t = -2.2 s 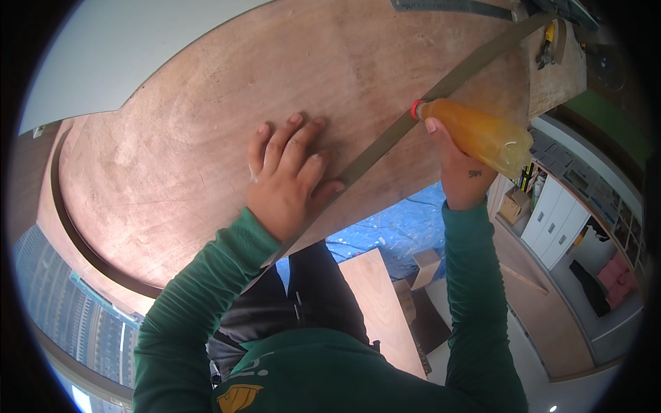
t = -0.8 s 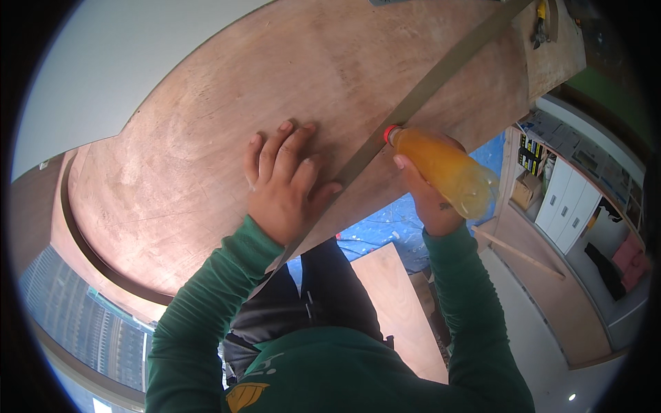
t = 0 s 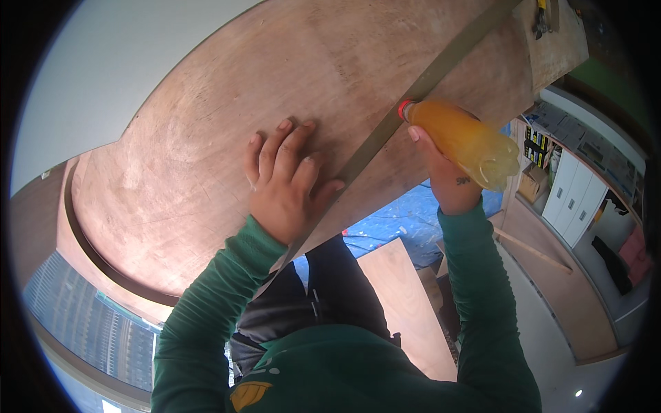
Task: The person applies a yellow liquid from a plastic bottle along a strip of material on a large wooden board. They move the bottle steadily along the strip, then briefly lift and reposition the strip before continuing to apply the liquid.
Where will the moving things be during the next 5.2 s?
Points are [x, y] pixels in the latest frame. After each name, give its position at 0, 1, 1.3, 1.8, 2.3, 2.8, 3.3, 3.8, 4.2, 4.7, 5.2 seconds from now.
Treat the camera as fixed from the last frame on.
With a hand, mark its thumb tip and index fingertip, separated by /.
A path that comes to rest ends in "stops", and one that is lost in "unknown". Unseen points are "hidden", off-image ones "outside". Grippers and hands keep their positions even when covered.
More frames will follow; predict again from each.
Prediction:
plastic bottle of yellow glue with red cap: [461, 140] [477, 110] [459, 117] [493, 87] [476, 113] [442, 184] [471, 215] [481, 215] [480, 209] [485, 209] [484, 205]
long brown edge banding strip: [354, 166] [355, 164] [350, 166] [352, 165] [351, 166] [350, 162] [334, 155] [386, 115] [426, 82] [424, 126] [412, 86]
left hand: [337, 186]/[318, 161] [333, 180]/[315, 160] [333, 180]/[315, 158] [333, 181]/[316, 160] [334, 180]/[315, 159] [329, 179]/[315, 162] [305, 199]/[300, 189] [357, 133]/[359, 123] [407, 92]/[405, 82] [413, 146]/[427, 107] [396, 110]/[405, 74]
right hand: [406, 136]/[429, 112] [427, 101]/[442, 90] [404, 119]/[430, 94] [446, 74]/[457, 76] [420, 115]/[440, 99] [411, 195]/[419, 167] [472, 215]/[454, 204] [486, 216]/[470, 204] [486, 210]/[467, 197] [490, 209]/[474, 196] [492, 205]/[473, 192]

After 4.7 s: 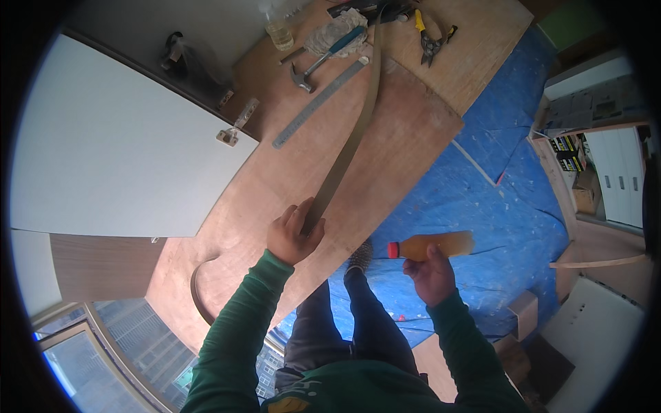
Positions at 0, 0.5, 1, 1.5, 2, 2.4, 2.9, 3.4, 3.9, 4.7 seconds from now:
plastic bottle of yellow glue with red cap: [432, 246] [427, 243] [423, 188] [397, 142] [386, 146] [368, 158] [367, 165] [363, 163] [363, 167] [362, 148]
long brown edge banding strip: [318, 206] [331, 183] [335, 184] [336, 182] [338, 180] [338, 181] [336, 183] stops
left hand: [320, 220]/[310, 196] [329, 202]/[321, 178] [333, 203]/[326, 181] [333, 202]/[329, 182] [335, 201]/[332, 182] [335, 201]/[332, 182] [333, 203]/[331, 186] [331, 207]/[327, 195] stops
right hand: [433, 244]/[417, 240] [431, 240]/[414, 236] [420, 183]/[410, 177] [392, 132]/[388, 137] [373, 141]/[378, 141] [343, 170]/[354, 158] [344, 174]/[353, 163] [340, 172]/[349, 160] [340, 179]/[350, 168] [340, 156]/[349, 147]

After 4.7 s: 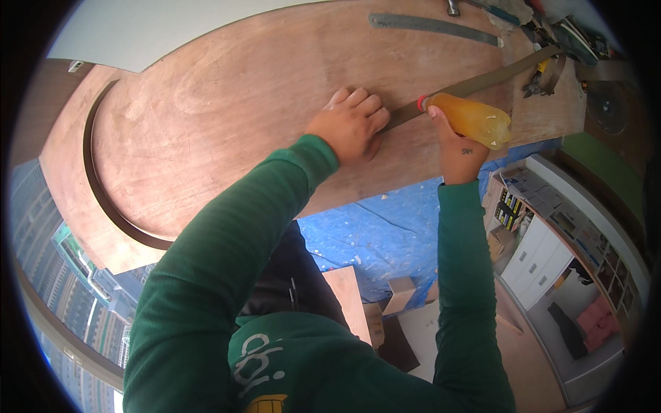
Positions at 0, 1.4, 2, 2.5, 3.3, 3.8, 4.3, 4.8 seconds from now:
plastic bottle of yellow glue with red cap: [468, 119] [495, 107] [479, 121] [476, 123] [450, 137] [447, 166] [433, 158] [407, 174]
long brown edge banding strip: [397, 117] [398, 117] [397, 116] [398, 117] [327, 161] stops
left hand: [371, 135]/[378, 121] [372, 136]/[377, 122] [372, 136]/[377, 123] [371, 134]/[379, 122] [282, 182]/[308, 166] stops
right hand: [438, 101]/[450, 101] [465, 94]/[471, 96] [452, 105]/[463, 105] [443, 109]/[456, 107] [408, 123]/[426, 119] [433, 156]/[434, 143] [436, 149]/[423, 142] [369, 162]/[391, 147]

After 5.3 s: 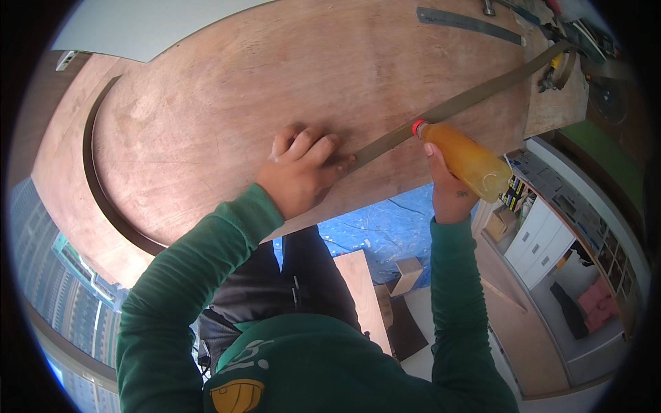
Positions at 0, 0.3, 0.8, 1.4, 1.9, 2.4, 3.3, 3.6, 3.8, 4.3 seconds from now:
plastic bottle of yellow glue with red cap: [463, 159] [469, 158] [493, 143] [440, 174] [468, 152] [473, 147] [498, 136] [497, 141] [459, 162] [489, 134]
right hand: [422, 148]/[442, 136] [432, 143]/[446, 135] [456, 129]/[469, 124] [403, 158]/[423, 142] [439, 130]/[453, 123] [431, 134]/[448, 123] [462, 120]/[474, 116] [459, 125]/[472, 121] [431, 140]/[446, 130] [462, 114]/[472, 110]

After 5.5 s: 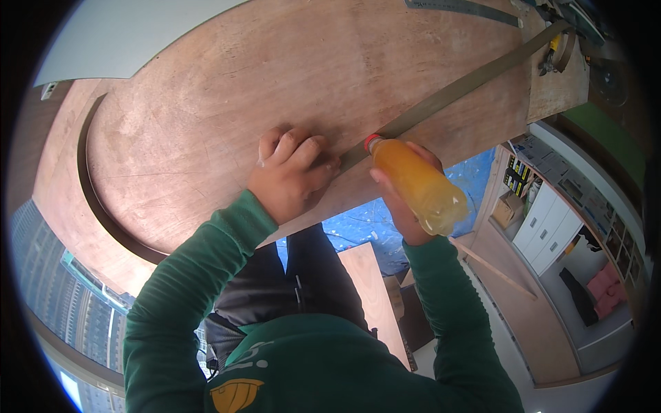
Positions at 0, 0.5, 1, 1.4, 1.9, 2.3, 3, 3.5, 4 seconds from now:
plastic bottle of yellow glue with red cap: [417, 183] [417, 189] [442, 170] [418, 190] [433, 178] [430, 176] [406, 197] [419, 184] [443, 159]
long brown edge banding strip: [351, 157] [348, 159] [347, 159] [341, 162] [339, 167] stops
left hand: [325, 172]/[330, 165] [321, 172]/[328, 167] [321, 172]/[329, 167] [304, 190]/[325, 171] [319, 179]/[321, 162] [322, 179]/[322, 162] [321, 179]/[317, 165] stops
right hand: [373, 167]/[405, 139] [378, 171]/[410, 147] [390, 160]/[416, 142] [390, 196]/[401, 166] [433, 174]/[418, 156] [427, 170]/[416, 154] [367, 184]/[397, 158] [382, 167]/[407, 148] [392, 148]/[411, 134]

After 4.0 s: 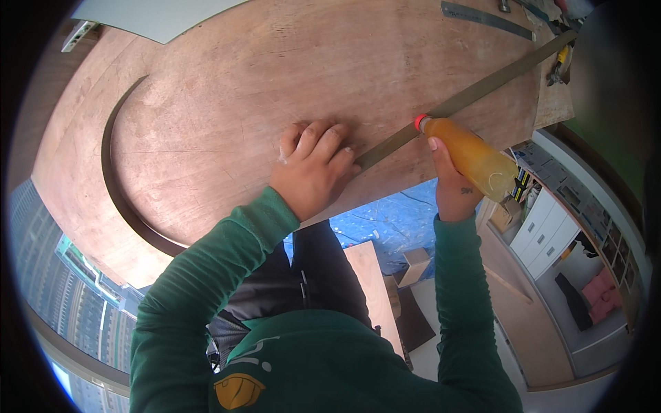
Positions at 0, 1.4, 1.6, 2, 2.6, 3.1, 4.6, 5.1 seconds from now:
plastic bottle of yellow glue with red cap: [469, 157] [424, 194] [406, 200] [415, 192] [468, 159] [443, 163] [494, 130] [418, 204]
long brown edge banding strip: [370, 158] [314, 197] [310, 199] [308, 201] [309, 201] [308, 201] hidden [308, 201]
left hand: [351, 169]/[348, 153] [286, 205]/[286, 183] [285, 202]/[284, 181] stops
right hand: [424, 143]/[441, 131] [379, 182]/[407, 159] [372, 183]/[399, 163] [384, 172]/[398, 164] [430, 140]/[442, 134] [395, 150]/[413, 141] [459, 113]/[467, 111] [392, 198]/[402, 178]

